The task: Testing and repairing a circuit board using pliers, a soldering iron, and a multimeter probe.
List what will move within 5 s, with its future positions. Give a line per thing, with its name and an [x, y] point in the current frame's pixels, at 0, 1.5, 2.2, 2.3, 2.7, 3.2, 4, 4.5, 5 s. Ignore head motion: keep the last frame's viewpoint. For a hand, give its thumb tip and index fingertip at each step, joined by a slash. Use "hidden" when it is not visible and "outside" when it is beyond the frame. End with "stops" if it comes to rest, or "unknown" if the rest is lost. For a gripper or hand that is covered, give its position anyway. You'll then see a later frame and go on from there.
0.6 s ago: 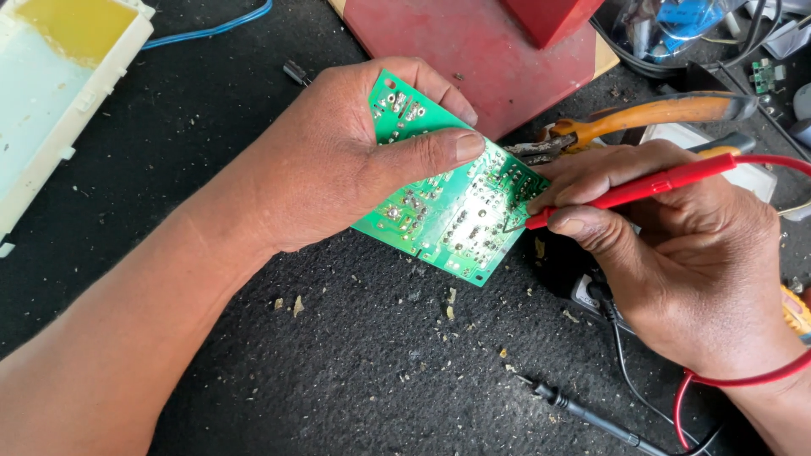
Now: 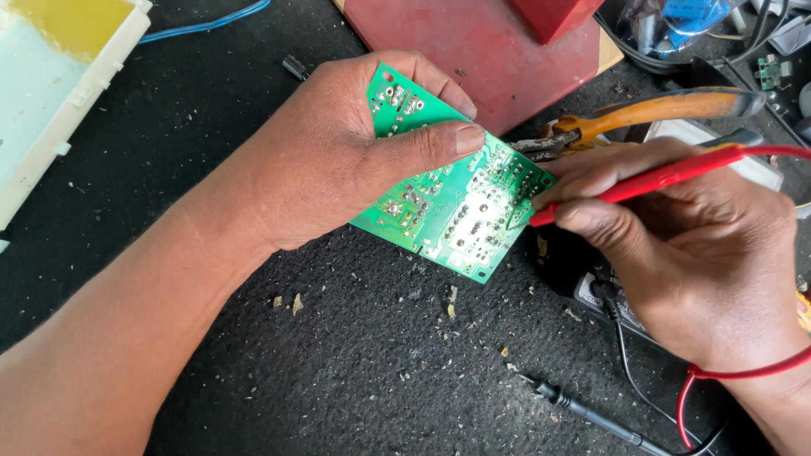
red multimeter probe: [637, 185] [628, 191] [616, 201] [641, 184] [619, 199] [678, 158] [641, 184] [643, 186] [634, 191]
left hand: [473, 144]/[462, 119] [473, 142]/[465, 119] [468, 142]/[461, 118] [469, 141]/[461, 118] [465, 134]/[457, 114] [485, 146]/[471, 135] [467, 129]/[457, 121] stops
right hand: [566, 213]/[574, 194] [559, 221]/[564, 216] [546, 230]/[554, 227] [565, 208]/[570, 198] [555, 232]/[555, 223] [609, 169]/[606, 168] [570, 210]/[568, 198] [570, 210]/[563, 205] [565, 219]/[558, 208]

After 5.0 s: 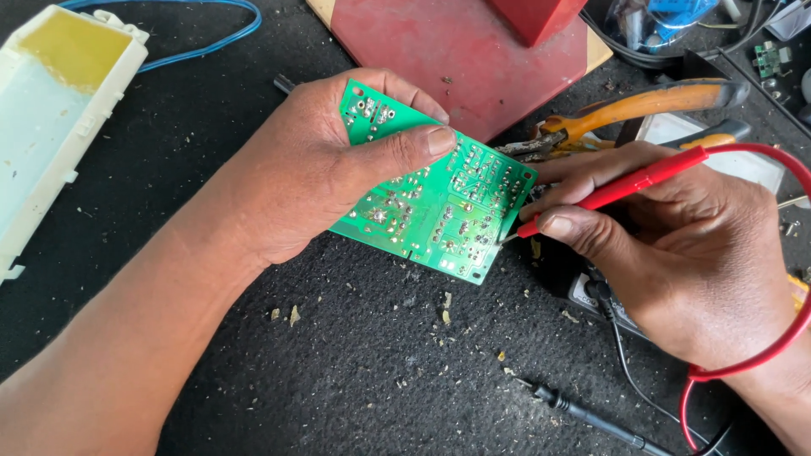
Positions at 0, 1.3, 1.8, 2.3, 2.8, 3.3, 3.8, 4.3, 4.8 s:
right hand: [548, 222]/[541, 211] [542, 226]/[542, 214] [539, 228]/[545, 218] [552, 207]/[559, 196] [532, 230]/[530, 226] [538, 221]/[536, 213] [535, 219]/[537, 212] [533, 223]/[541, 207] [530, 221]/[534, 211]

